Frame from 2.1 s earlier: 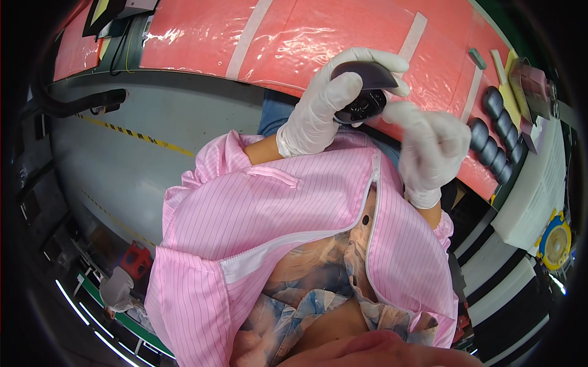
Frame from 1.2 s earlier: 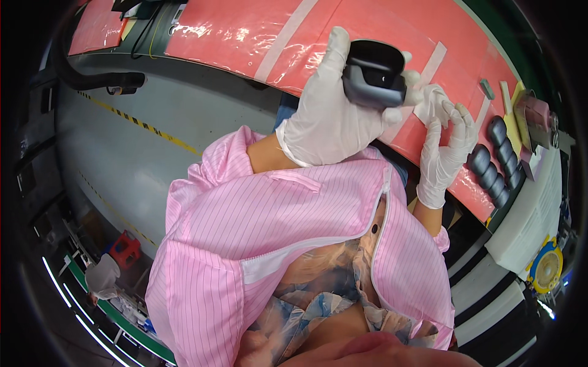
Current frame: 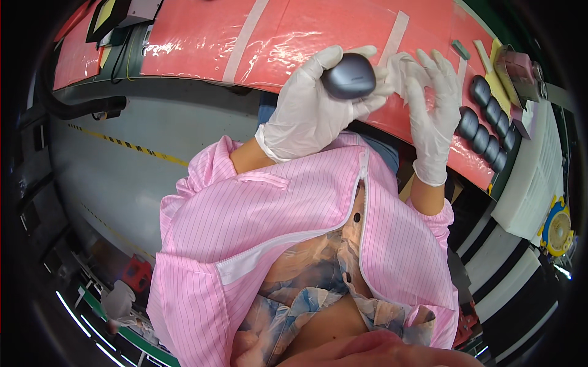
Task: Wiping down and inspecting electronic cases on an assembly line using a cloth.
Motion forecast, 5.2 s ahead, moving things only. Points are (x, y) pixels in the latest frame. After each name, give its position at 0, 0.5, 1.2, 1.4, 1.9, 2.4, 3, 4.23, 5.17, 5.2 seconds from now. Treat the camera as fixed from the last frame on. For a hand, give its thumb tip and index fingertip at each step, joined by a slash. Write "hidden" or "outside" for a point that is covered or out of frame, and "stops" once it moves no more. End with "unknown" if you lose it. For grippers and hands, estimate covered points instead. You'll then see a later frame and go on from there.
dark gray earbud case: (349, 76) (349, 79) (356, 68) (361, 66) (440, 66) (453, 69) (467, 73) stops
dark gray earbud case: hidden hidden hidden hidden hidden hidden hidden (440, 51) (391, 88) (377, 92)
white wiping cloth: (401, 73) (373, 70) (375, 66) (383, 60) (398, 55) stops
left hand: (337, 48)/(378, 59) (335, 52)/(364, 59) (365, 98)/(355, 15) (361, 94)/(352, 9) (367, 79)/(364, 30) outside unknown
right hand: (410, 85)/(421, 58) (377, 84)/(375, 70) (388, 80)/(375, 63) (386, 73)/(378, 49) (432, 74)/(449, 54) (431, 59)/(443, 35) (391, 46)/(392, 27) (417, 41)/(407, 24) (392, 72)/(385, 60) (393, 69)/(386, 57)

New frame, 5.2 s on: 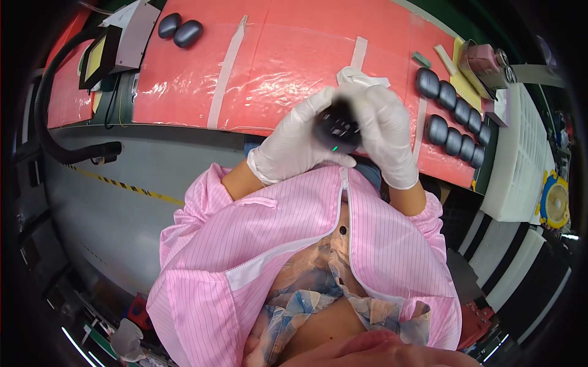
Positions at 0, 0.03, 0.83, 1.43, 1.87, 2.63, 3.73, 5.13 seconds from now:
dark gray earbud case: (336, 128) (326, 134) (139, 148) (175, 162) (205, 144) (237, 85) (236, 84) (307, 100)
white wiping cloth: (358, 80) (358, 80) (374, 93) (354, 85) (354, 87) (400, 76) (366, 88) (374, 86)
left hand: (330, 86)/(359, 106) (321, 89)/(353, 108) (126, 147)/(136, 139) (166, 149)/(186, 144) (198, 144)/(244, 122) (218, 69)/(264, 61) (210, 71)/(262, 62) (280, 60)/(341, 76)
right hand: (350, 102)/(344, 90) (352, 99)/(345, 87) (391, 97)/(389, 89) (359, 71)/(365, 52) (375, 69)/(372, 57) (412, 82)/(410, 72) (363, 88)/(373, 71) (371, 103)/(363, 81)

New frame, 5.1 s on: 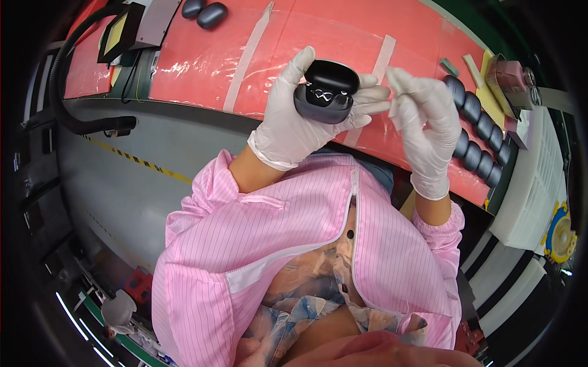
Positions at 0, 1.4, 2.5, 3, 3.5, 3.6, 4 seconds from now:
white wiping cloth: (398, 87) (359, 102) (338, 109) (327, 110) (327, 116) (345, 105) (332, 133)
left hand: (303, 49)/(365, 73) (297, 91)/(348, 71) (303, 84)/(353, 68) (296, 87)/(341, 66) (307, 82)/(353, 74) (316, 81)/(354, 71) (282, 75)/(350, 68)
right hand: (393, 104)/(388, 80) (370, 120)/(353, 104) (352, 131)/(335, 111) (339, 132)/(327, 109) (337, 133)/(323, 109) (350, 124)/(335, 99) (344, 139)/(332, 117)

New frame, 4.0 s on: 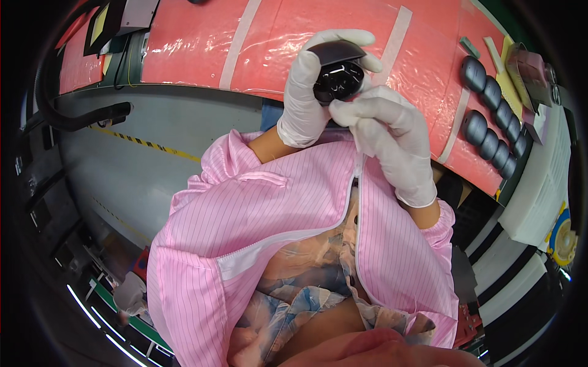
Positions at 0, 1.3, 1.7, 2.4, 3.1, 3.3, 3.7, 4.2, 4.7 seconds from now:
dark gray earbud case: (337, 72) (351, 81) (342, 61) (343, 75) (334, 71) (340, 69) (339, 78) (347, 79) (337, 80)
white wiping cloth: (343, 112) (340, 116) (325, 87) (402, 91) (380, 123) (343, 98) (442, 90) (420, 64) (406, 73)
left hand: (282, 46)/(363, 39) (313, 88)/(374, 41) (291, 35)/(358, 38) (306, 33)/(361, 50) (278, 31)/(371, 39) (307, 61)/(365, 41) (283, 32)/(379, 50) (321, 42)/(373, 73) (294, 36)/(369, 58)
right hand: (356, 119)/(343, 94) (370, 114)/(366, 100) (354, 105)/(336, 93) (399, 101)/(400, 86) (387, 133)/(376, 115) (351, 118)/(344, 99) (449, 95)/(451, 70) (423, 79)/(413, 65) (411, 87)/(403, 72)

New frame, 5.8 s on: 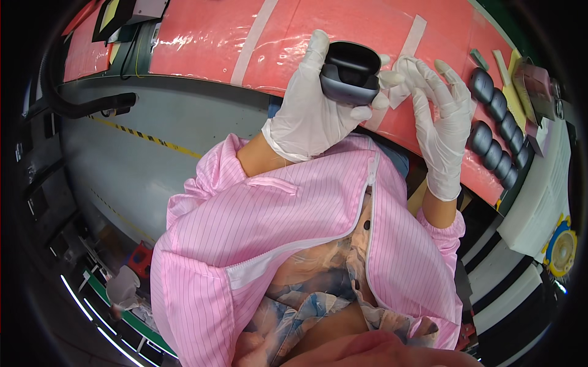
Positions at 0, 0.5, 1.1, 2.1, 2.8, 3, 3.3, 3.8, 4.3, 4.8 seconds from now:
dark gray earbud case: (350, 73) (379, 110) (366, 89) (382, 93) (364, 93) (360, 107) (367, 98) (376, 93) (375, 85) (454, 121)
white wiping cloth: (404, 78) (419, 77) (419, 77) (419, 77) (386, 75) (383, 88) (394, 81) (423, 86) (405, 59) (422, 61)
left hand: (312, 32)/(384, 61) (351, 75)/(414, 84) (356, 70)/(404, 71) (387, 107)/(398, 62) (347, 63)/(384, 78) (349, 69)/(383, 84) (358, 69)/(380, 91) (388, 100)/(393, 70) (381, 112)/(373, 32) (315, 19)/outside
right hand: (417, 93)/(423, 68) (422, 96)/(432, 73) (410, 115)/(434, 65) (421, 113)/(456, 83) (388, 96)/(379, 75) (382, 104)/(372, 87) (383, 103)/(375, 83) (421, 97)/(426, 76) (414, 81)/(407, 50) (449, 118)/(464, 102)

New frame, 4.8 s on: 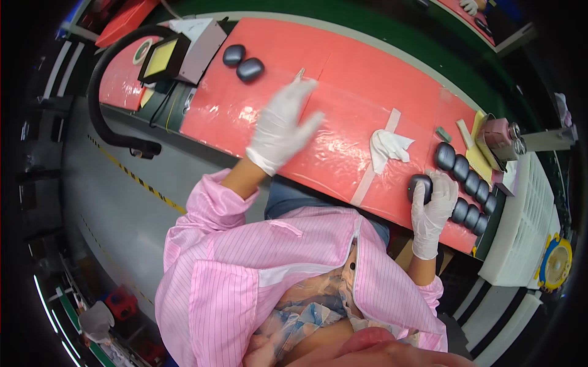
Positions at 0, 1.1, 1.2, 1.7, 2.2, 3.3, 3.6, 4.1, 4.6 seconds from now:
dark gray earbud case: (420, 188) (436, 194) stops
dark gray earbud case: (250, 69) (353, 160) (354, 162) (337, 174) (281, 186) (207, 155) (273, 143) (327, 143) (336, 159)
white wiping cloth: (389, 149) (389, 149) (389, 149) (389, 149) (382, 141) (512, 125) (514, 128) (422, 145) (370, 166)
left hand: (317, 117)/(311, 84) (350, 180)/(349, 150) (349, 182)/(347, 153) (340, 201)/(339, 171) (273, 182)/(311, 176) (186, 142)/(231, 135) (253, 120)/(296, 121) (305, 110)/(351, 129) (315, 123)/(354, 146)
right hand: (417, 186)/(428, 171) (372, 155)/(364, 137) (367, 162)/(361, 146) (360, 181)/(362, 162) (382, 146)/(389, 138) (516, 133)/(516, 128) (516, 135)/(515, 128) (421, 159)/(422, 145) (375, 177)/(368, 162)

